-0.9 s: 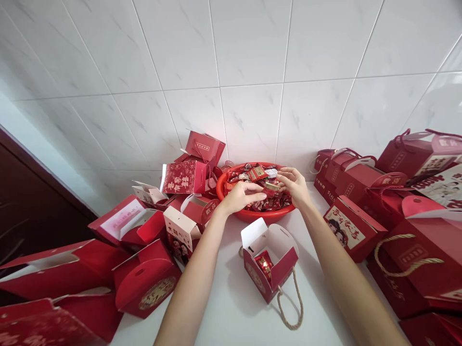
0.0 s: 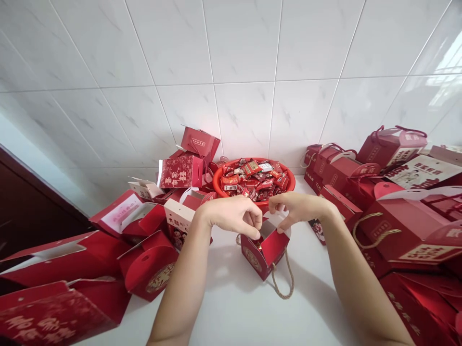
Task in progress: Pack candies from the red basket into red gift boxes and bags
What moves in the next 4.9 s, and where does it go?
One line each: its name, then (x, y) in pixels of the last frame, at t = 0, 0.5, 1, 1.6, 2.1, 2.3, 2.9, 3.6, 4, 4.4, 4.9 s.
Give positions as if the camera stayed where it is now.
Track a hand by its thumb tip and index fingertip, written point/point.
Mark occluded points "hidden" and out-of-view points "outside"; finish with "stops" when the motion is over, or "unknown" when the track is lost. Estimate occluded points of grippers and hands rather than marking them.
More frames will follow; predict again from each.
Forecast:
small red gift box with rope handles: (264, 251) (264, 250) (264, 250) (260, 246) (273, 234) (279, 233) (305, 237) (448, 139) (439, 159) (431, 176) (424, 177)
left hand: (257, 237)/(257, 236) (261, 238)/(255, 228) (266, 244)/(262, 233) (250, 235)/(259, 229) (282, 205)/(285, 190) (296, 214)/(301, 191) (300, 217)/(305, 194) (289, 219)/(296, 201) (287, 219)/(294, 205) (286, 222)/(293, 210) (283, 224)/(291, 212)
right hand: (280, 233)/(273, 216) (271, 231)/(269, 224) (283, 240)/(291, 243) (288, 247)/(285, 238) (277, 209)/(283, 199) (275, 207)/(288, 197) (320, 179)/(330, 184) outside outside (428, 137)/(439, 130) unknown

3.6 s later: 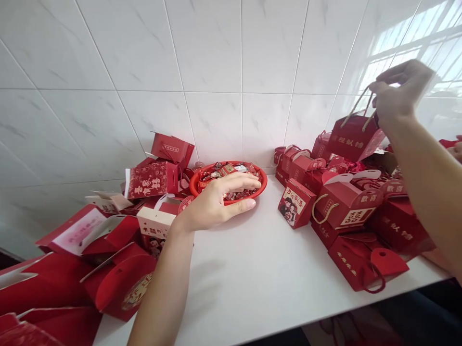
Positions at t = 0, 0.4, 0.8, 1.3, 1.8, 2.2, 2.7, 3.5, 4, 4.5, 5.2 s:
small red gift box with rope handles: (352, 138) (351, 153) (350, 164) (346, 166) (343, 168) stops
red and cream gift box with cartoon bride and groom: (155, 233) (155, 233) (155, 233) (155, 233) (155, 233) (155, 233) (159, 245) (199, 252) (229, 227) (229, 224) (237, 223)
left hand: (257, 202)/(262, 189) (257, 204)/(262, 193) (257, 206)/(262, 198) (254, 209)/(261, 200) (204, 183)/(203, 172) (165, 183)/(161, 187) (168, 197)/(153, 213) (197, 217)/(201, 210) (230, 199)/(233, 191) (234, 204)/(234, 205) (232, 181)/(232, 193)
right hand: (367, 85)/(370, 84) (366, 116)/(372, 113) (348, 138)/(351, 133) unknown

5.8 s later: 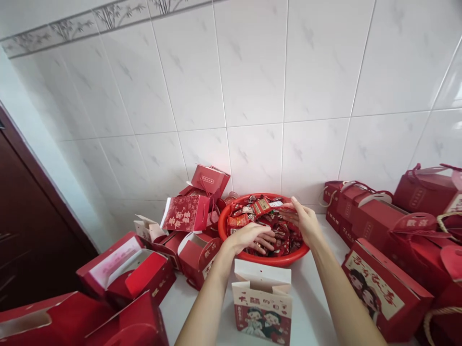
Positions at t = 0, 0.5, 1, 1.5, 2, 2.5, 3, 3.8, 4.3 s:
dark red candy packet with white label: hidden hidden hidden (270, 219) (265, 211) (260, 209) (259, 208) (262, 214) (266, 220)
left hand: (275, 229)/(277, 240) (284, 255)/(279, 247) (280, 247)/(281, 242) (275, 224)/(275, 211) (269, 217)/(264, 202) (266, 215)/(260, 201) (264, 215)/(257, 201) (271, 215)/(269, 211) (269, 225)/(278, 214)
right hand: (288, 197)/(284, 207) (285, 211)/(288, 203) (287, 209)/(292, 208) (290, 207)/(294, 208) (281, 213)/(283, 212) (277, 223)/(278, 211) (279, 220)/(281, 208) (279, 220)/(281, 209) (282, 213)/(283, 209)

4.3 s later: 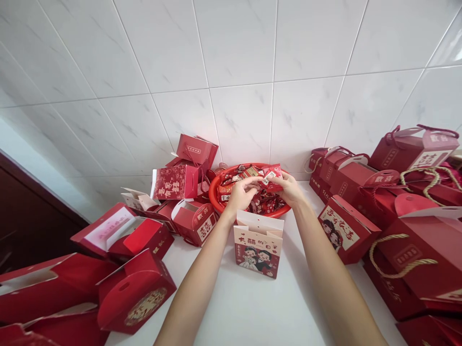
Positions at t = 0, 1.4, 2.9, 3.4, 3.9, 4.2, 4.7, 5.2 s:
bunch of pink and red candy packets: (271, 175) (278, 173) (273, 176) (273, 176) (278, 173) (285, 172) stops
dark red candy packet with white label: (252, 185) (256, 188) (251, 177) (253, 177) (261, 176) (271, 170) stops
left hand: (255, 190)/(263, 180) (268, 192)/(261, 195) (254, 185)/(249, 168) (256, 181)/(253, 177) (259, 184)/(262, 178) (271, 210)/(277, 207) (263, 208)/(270, 196) (258, 191)/(264, 184)
right hand: (267, 177)/(268, 174) (272, 173)/(275, 171) (266, 179)/(268, 172) (267, 176)/(268, 174) (272, 173)/(274, 171) (279, 168)/(283, 167) stops

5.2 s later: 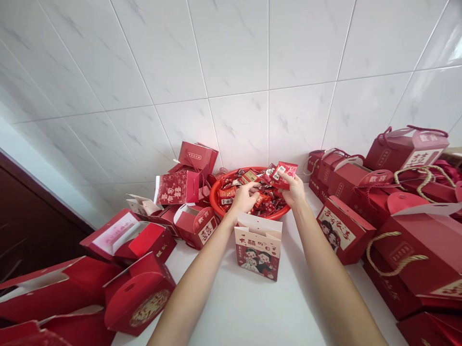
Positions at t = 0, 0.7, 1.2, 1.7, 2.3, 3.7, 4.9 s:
red and cream gift box with cartoon bride and groom: (258, 248) (258, 248) (259, 250) (262, 247) (261, 249) (262, 249) (263, 238)
bunch of pink and red candy packets: (282, 175) (281, 172) (283, 162) (263, 193) (257, 213) hidden hidden
dark red candy packet with white label: (269, 173) (268, 171) (262, 166) hidden hidden hidden hidden
orange-red wrapped candy: (257, 199) (249, 188) hidden hidden hidden hidden hidden
left hand: (257, 194)/(262, 187) (245, 184)/(245, 179) (252, 217)/(258, 219) (251, 233)/(256, 221) (249, 242)/(252, 223) (249, 240)/(258, 217) (249, 212)/(263, 200)
right hand: (276, 171)/(280, 170) (276, 169)/(280, 167) (274, 163)/(280, 157) (258, 209)/(254, 190) (252, 221)/(262, 211) (256, 219)/(254, 219) (263, 207)/(272, 210)

